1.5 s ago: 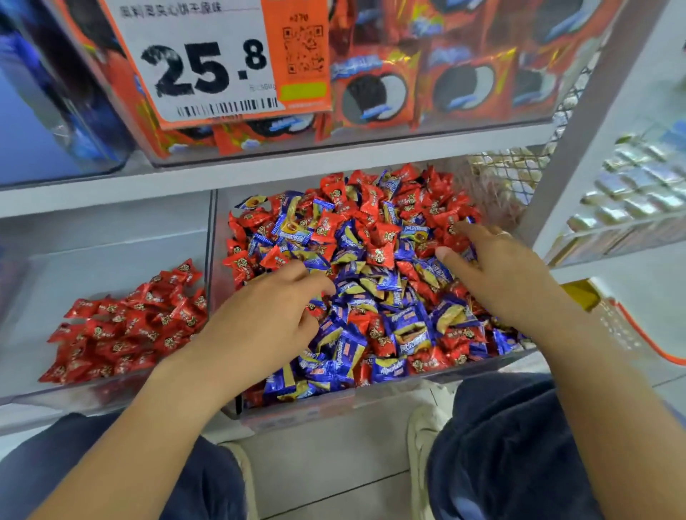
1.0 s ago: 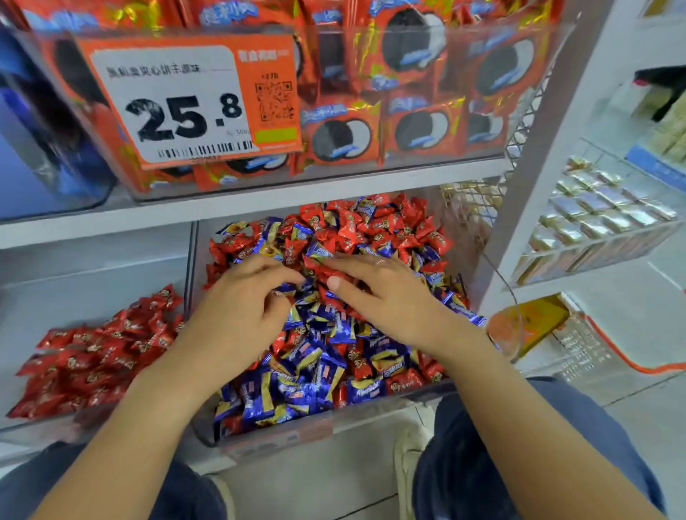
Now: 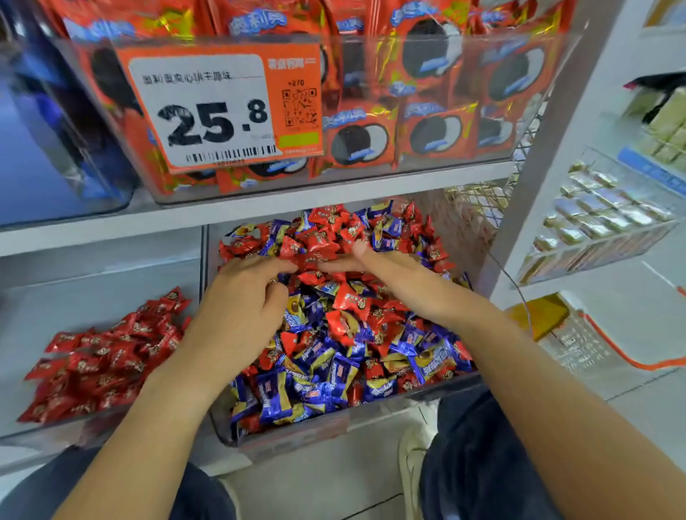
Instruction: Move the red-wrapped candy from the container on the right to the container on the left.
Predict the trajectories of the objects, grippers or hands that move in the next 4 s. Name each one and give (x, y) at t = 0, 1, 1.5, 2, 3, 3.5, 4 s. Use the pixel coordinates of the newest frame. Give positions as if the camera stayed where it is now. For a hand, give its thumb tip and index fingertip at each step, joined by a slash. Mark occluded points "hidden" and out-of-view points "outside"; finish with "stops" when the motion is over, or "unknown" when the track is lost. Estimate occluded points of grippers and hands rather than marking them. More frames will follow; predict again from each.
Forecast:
handful of red-wrapped candies: hidden hidden (330, 258) (301, 256) (331, 281) (305, 261) (222, 272)
handful of red-wrapped candies: hidden hidden (423, 302) (415, 267) (366, 275) (409, 237) (374, 257)
left hand: (276, 276)/(299, 259) (391, 284)/(386, 256) (363, 268)/(342, 250) (331, 244)/(291, 278) (349, 287)/(337, 264) (338, 264)/(326, 257) (253, 267)/(244, 254)
right hand: (356, 243)/(318, 266) (419, 269)/(407, 270) (407, 321)/(405, 300) (382, 260)/(413, 282) (353, 285)/(344, 262) (384, 248)/(382, 251) (348, 257)/(347, 258)

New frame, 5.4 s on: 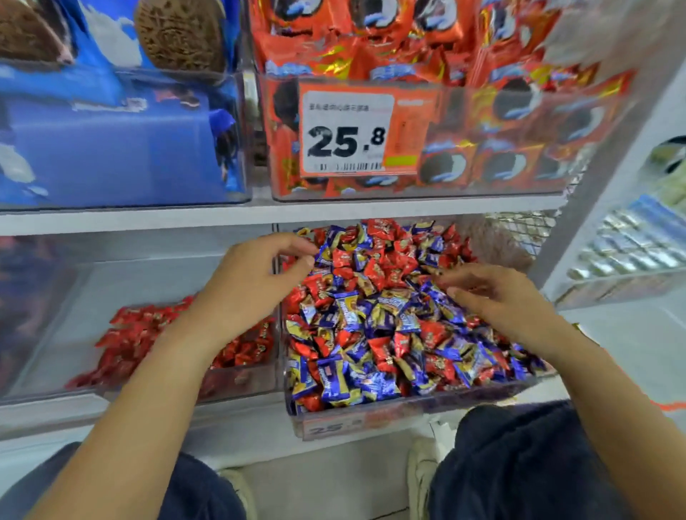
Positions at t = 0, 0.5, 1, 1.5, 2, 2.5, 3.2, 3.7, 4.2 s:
handful of red-wrapped candies: hidden hidden (379, 267) (380, 316) (390, 332) (373, 321) (383, 308) (436, 361) (393, 307)
handful of red-wrapped candies: hidden hidden (407, 270) (461, 285) (447, 313) (448, 305) (494, 282) (462, 306) (507, 285)
left hand: (315, 259)/(324, 255) (391, 268)/(387, 232) (390, 271)/(391, 249) (419, 342)/(399, 329) (408, 339)/(399, 327) (390, 331)/(388, 331) (392, 304)/(412, 301) (458, 381)/(440, 364) (409, 318)/(415, 289)
right hand: (448, 290)/(436, 283) (398, 273)/(395, 237) (405, 281)/(389, 265) (430, 305)/(438, 297) (422, 328)/(438, 326) (421, 310)/(412, 305) (468, 291)/(469, 290) (442, 310)/(452, 313) (485, 294)/(492, 289)

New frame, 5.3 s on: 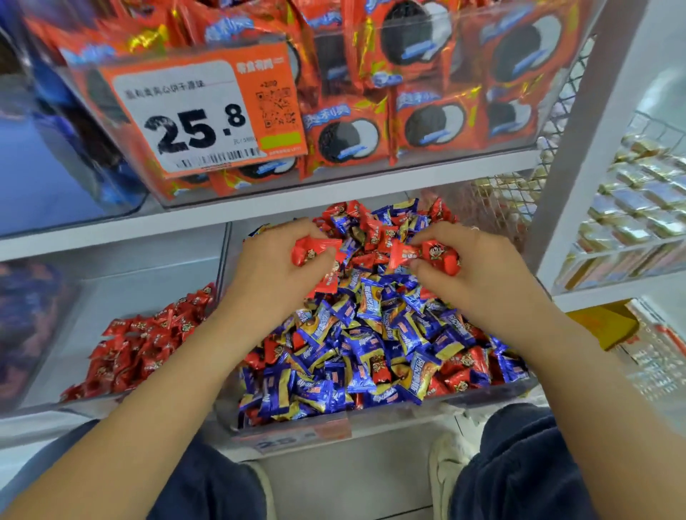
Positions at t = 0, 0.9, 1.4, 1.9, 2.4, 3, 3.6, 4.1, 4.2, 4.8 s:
handful of red-wrapped candies: (315, 252) (91, 309) hidden hidden hidden hidden hidden hidden hidden hidden
handful of red-wrapped candies: (427, 255) (153, 290) hidden hidden hidden hidden hidden hidden hidden hidden
handful of red-wrapped candies: hidden hidden hidden hidden (335, 287) (282, 306) (245, 280) (271, 276) (266, 266) (273, 288)
left hand: (336, 247)/(333, 250) (114, 303)/(114, 308) (137, 287)/(146, 280) (275, 266)/(270, 213) (335, 308)/(346, 258) (292, 300)/(300, 284) (239, 294)/(265, 282) (284, 278)/(269, 284) (279, 268)/(259, 283) (306, 285)/(292, 283)
right hand: (411, 257)/(405, 240) (130, 302)/(142, 287) (284, 295)/(252, 302) (393, 258)/(392, 233) (391, 264)/(381, 229) (345, 355)/(344, 317) (376, 275)/(350, 285) (361, 255)/(369, 278) (356, 272)/(391, 298) (392, 326)/(402, 312)

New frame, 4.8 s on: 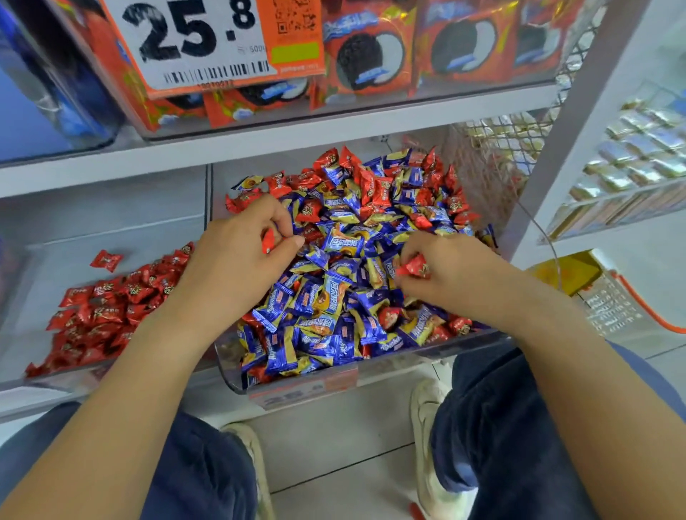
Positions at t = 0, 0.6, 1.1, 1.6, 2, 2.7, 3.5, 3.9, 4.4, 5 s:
handful of red-wrapped candies: (270, 240) (382, 316) (386, 296) (426, 301) (437, 305) (442, 297) (253, 220) (44, 263) hidden hidden
handful of red-wrapped candies: (414, 267) (448, 254) (478, 297) (473, 275) (489, 249) (526, 268) (387, 248) (102, 247) hidden hidden
left hand: (305, 236)/(291, 234) (411, 319)/(402, 305) (401, 255)/(383, 270) (465, 315)/(447, 307) (432, 313)/(436, 276) (457, 304)/(446, 260) (282, 226)/(266, 244) (81, 261)/(47, 298) (146, 285)/(142, 266) (497, 315)/(511, 287)
right hand: (393, 276)/(403, 262) (414, 268)/(419, 261) (454, 322)/(446, 290) (454, 282)/(479, 285) (467, 249)/(489, 245) (507, 271)/(522, 262) (358, 248)/(384, 270) (72, 274)/(105, 258) (352, 284)/(346, 279) (523, 280)/(536, 219)

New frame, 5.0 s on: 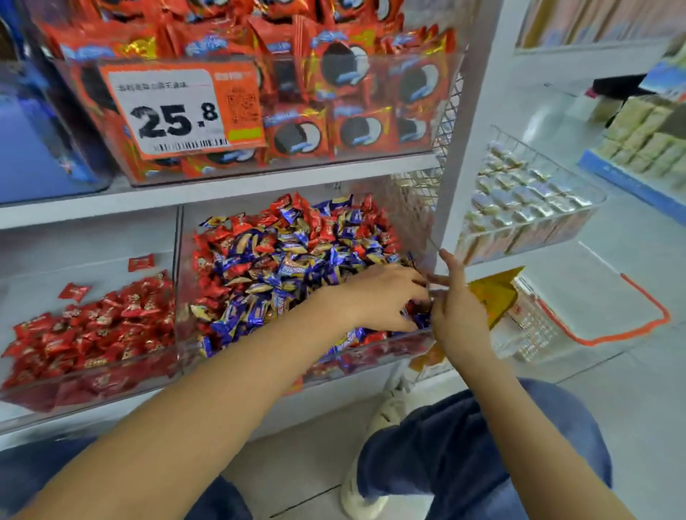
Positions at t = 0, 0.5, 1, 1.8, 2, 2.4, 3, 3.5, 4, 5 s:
handful of red-wrapped candies: hidden hidden (359, 260) (388, 229) (371, 229) (322, 287) (319, 270) (317, 255) (260, 249) (298, 255)
handful of red-wrapped candies: hidden hidden hidden hidden hidden hidden hidden hidden (386, 259) (398, 250)
left hand: (417, 324)/(428, 302) (307, 202)/(283, 199) (371, 272)/(370, 255) (390, 242)/(387, 237) (375, 245)/(381, 239) (339, 289)/(343, 263) (342, 281)/(339, 240) (331, 260)/(323, 252) (271, 246)/(274, 231) (308, 261)/(300, 235)
right hand: (437, 297)/(441, 249) (440, 289)/(441, 254) (439, 290)/(442, 255) (434, 292)/(440, 256) (435, 294)/(440, 258) (426, 295)/(427, 266) (389, 286)/(377, 268) (379, 271)/(369, 245) (374, 259)/(382, 271) (371, 241)/(380, 255)

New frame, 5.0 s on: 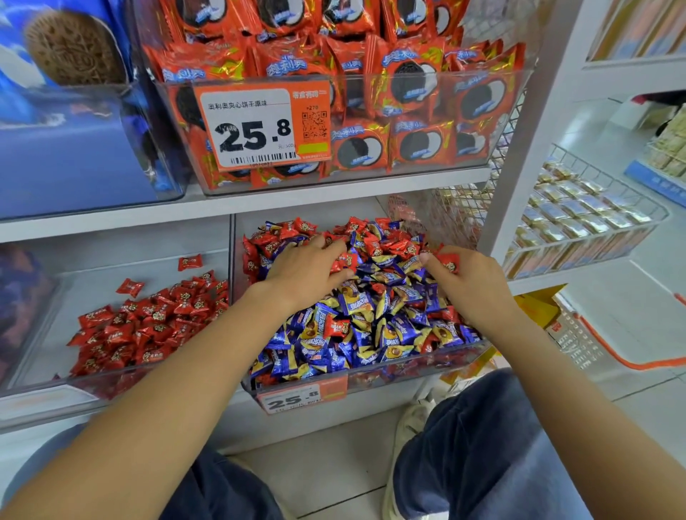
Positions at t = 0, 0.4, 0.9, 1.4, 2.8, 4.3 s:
handful of red-wrapped candies: (343, 262) (301, 245) (349, 329) (354, 324) (331, 289) (104, 301)
handful of red-wrapped candies: (447, 262) (392, 295) (430, 267) (438, 289) (410, 294) (166, 301)
left hand: (354, 268)/(345, 242) (318, 246)/(312, 264) (319, 323)/(354, 306) (315, 324)/(357, 295) (315, 298)/(334, 254) (125, 291)/(137, 288)
right hand: (420, 252)/(428, 266) (391, 295)/(358, 269) (406, 261)/(416, 259) (425, 288)/(413, 253) (402, 301)/(404, 268) (172, 316)/(143, 276)

